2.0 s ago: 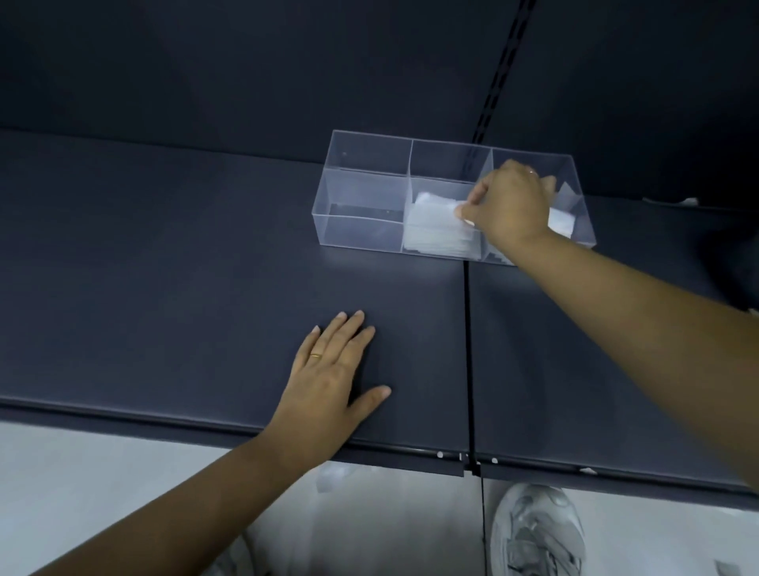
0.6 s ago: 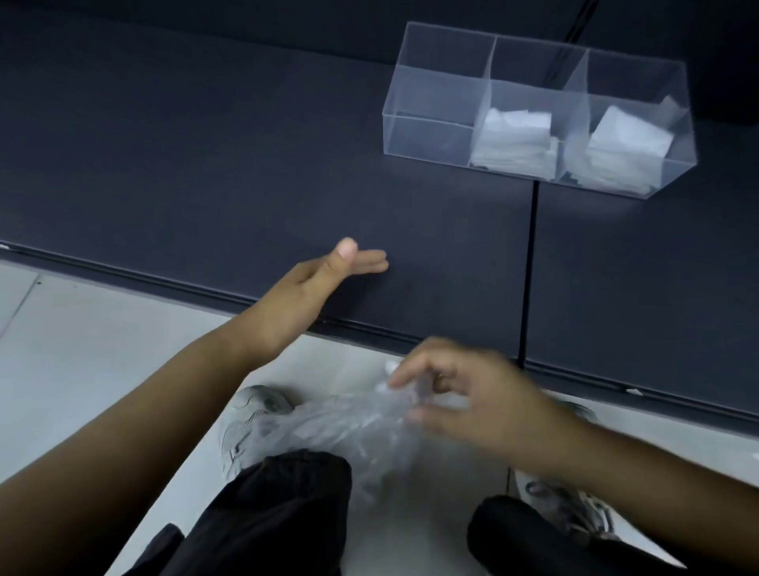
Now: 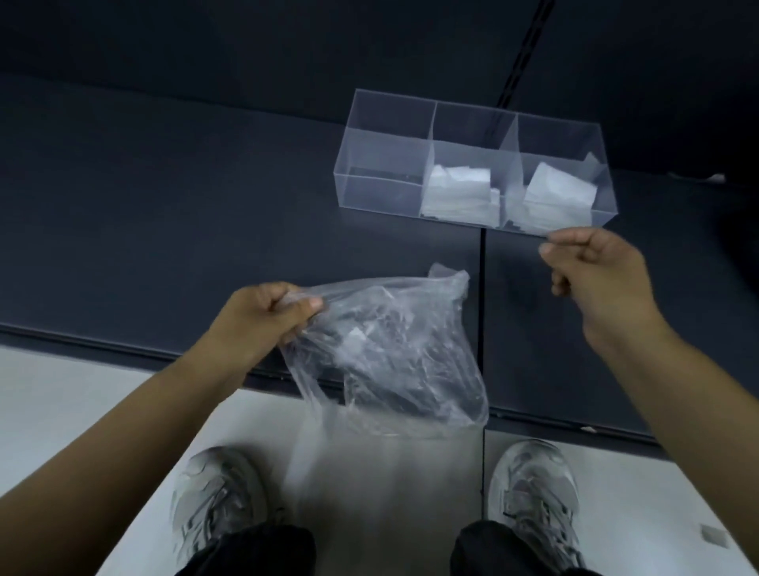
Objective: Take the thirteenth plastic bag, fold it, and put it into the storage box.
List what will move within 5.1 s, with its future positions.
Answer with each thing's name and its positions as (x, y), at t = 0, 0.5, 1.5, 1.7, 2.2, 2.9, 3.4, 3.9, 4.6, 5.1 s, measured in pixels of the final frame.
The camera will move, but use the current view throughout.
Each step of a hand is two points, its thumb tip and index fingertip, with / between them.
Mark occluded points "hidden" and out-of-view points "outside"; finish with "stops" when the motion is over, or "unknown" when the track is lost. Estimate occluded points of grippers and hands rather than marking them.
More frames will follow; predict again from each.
translucent plastic bag: (389, 350) (383, 328) (423, 310) (429, 314) (374, 323) (374, 317) (365, 316) (366, 322) (369, 307) (376, 303)
left hand: (324, 299)/(322, 310) (368, 337)/(351, 309) (364, 243)/(357, 274) (346, 270)/(329, 301) (362, 222)/(356, 237) (304, 216)/(302, 234) (284, 213)/(264, 218) (256, 361)/(257, 400) (279, 384)/(286, 397) (269, 350)/(281, 384)
right hand: (535, 245)/(543, 240) (406, 278)/(424, 291) (503, 232)/(484, 246) (498, 222)/(506, 239) (468, 281)/(463, 292) (524, 243)/(529, 234) (544, 270)/(540, 273) (483, 414)/(492, 417) (563, 344)/(535, 351) (548, 354)/(555, 342)

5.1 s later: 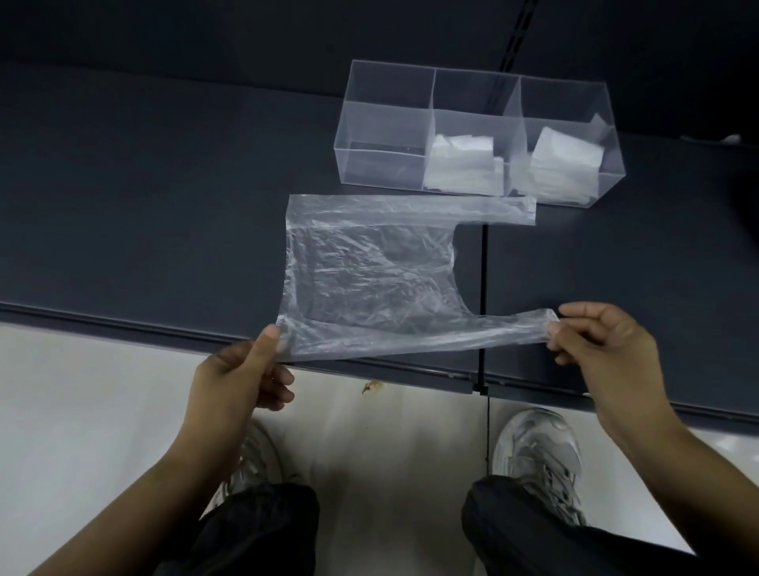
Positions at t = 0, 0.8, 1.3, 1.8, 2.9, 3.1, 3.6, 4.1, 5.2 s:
translucent plastic bag: (377, 277) (378, 270) (361, 284) (382, 285) (369, 270) (367, 266) (372, 267) (362, 281) (382, 265)
left hand: (274, 325)/(287, 358) (344, 316)/(345, 280) (333, 260)/(312, 216) (334, 368)/(329, 298) (265, 245)/(272, 250) (274, 231)/(267, 253) (329, 279)/(319, 237) (349, 319)/(308, 261) (321, 285)/(329, 287)
right hand: (550, 324)/(557, 311) (380, 323)/(373, 275) (359, 270)/(377, 215) (474, 267)/(500, 225) (527, 244)/(524, 245) (506, 231)/(510, 238) (501, 233)/(520, 219) (369, 283)/(383, 230) (431, 272)/(429, 273)

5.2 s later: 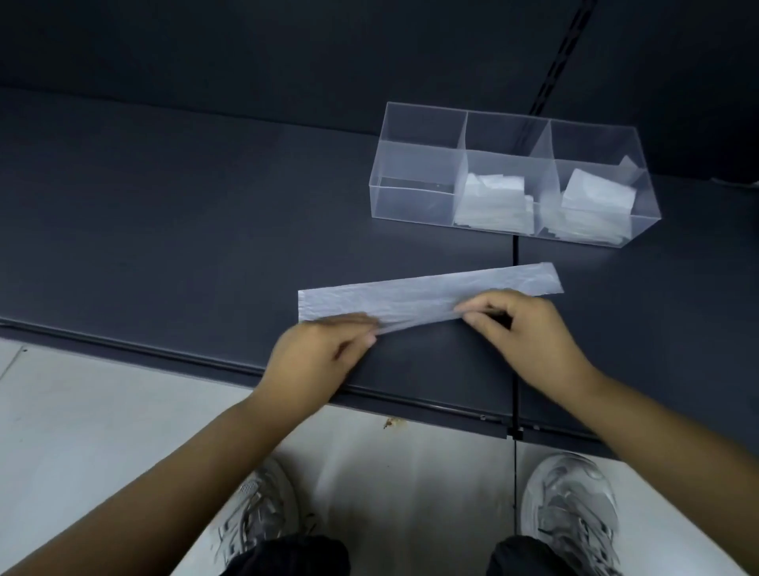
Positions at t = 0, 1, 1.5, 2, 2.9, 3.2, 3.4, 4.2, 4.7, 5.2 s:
translucent plastic bag: (415, 300) (415, 298) (423, 298) (446, 326) (416, 339) (411, 340) (405, 332) (406, 322) stops
left hand: (355, 319)/(361, 321) (402, 367)/(376, 314) (403, 365)/(376, 312) (435, 376)/(417, 297) (381, 289)/(398, 295) (338, 271)/(345, 257) (473, 420)/(452, 355) (389, 302)/(409, 308) (405, 325)/(398, 293) (414, 341)/(382, 286)
right hand: (464, 308)/(462, 309) (420, 341)/(427, 276) (542, 274)/(542, 252) (558, 352)/(562, 335) (459, 357)/(458, 351) (459, 358)/(466, 345) (461, 354)/(465, 346) (420, 327)/(430, 329) (410, 311)/(417, 318) (420, 322)/(438, 298)

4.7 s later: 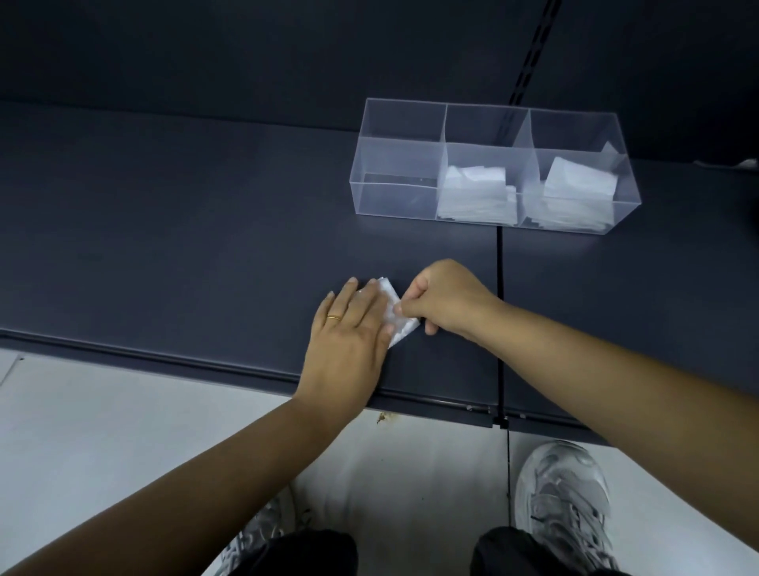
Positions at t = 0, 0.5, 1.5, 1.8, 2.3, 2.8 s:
translucent plastic bag: (389, 311) (386, 313) (430, 299) (489, 152) (474, 171) (470, 175)
left hand: (387, 320)/(381, 288) (397, 335)/(365, 282) (406, 281)/(403, 278) (397, 230)/(390, 193) (417, 245)/(398, 177) (421, 249)/(399, 178)
right hand: (394, 306)/(400, 312) (404, 316)/(422, 292) (434, 283)/(438, 273) (502, 140)/(516, 139) (481, 171)/(482, 162) (440, 180)/(455, 205)

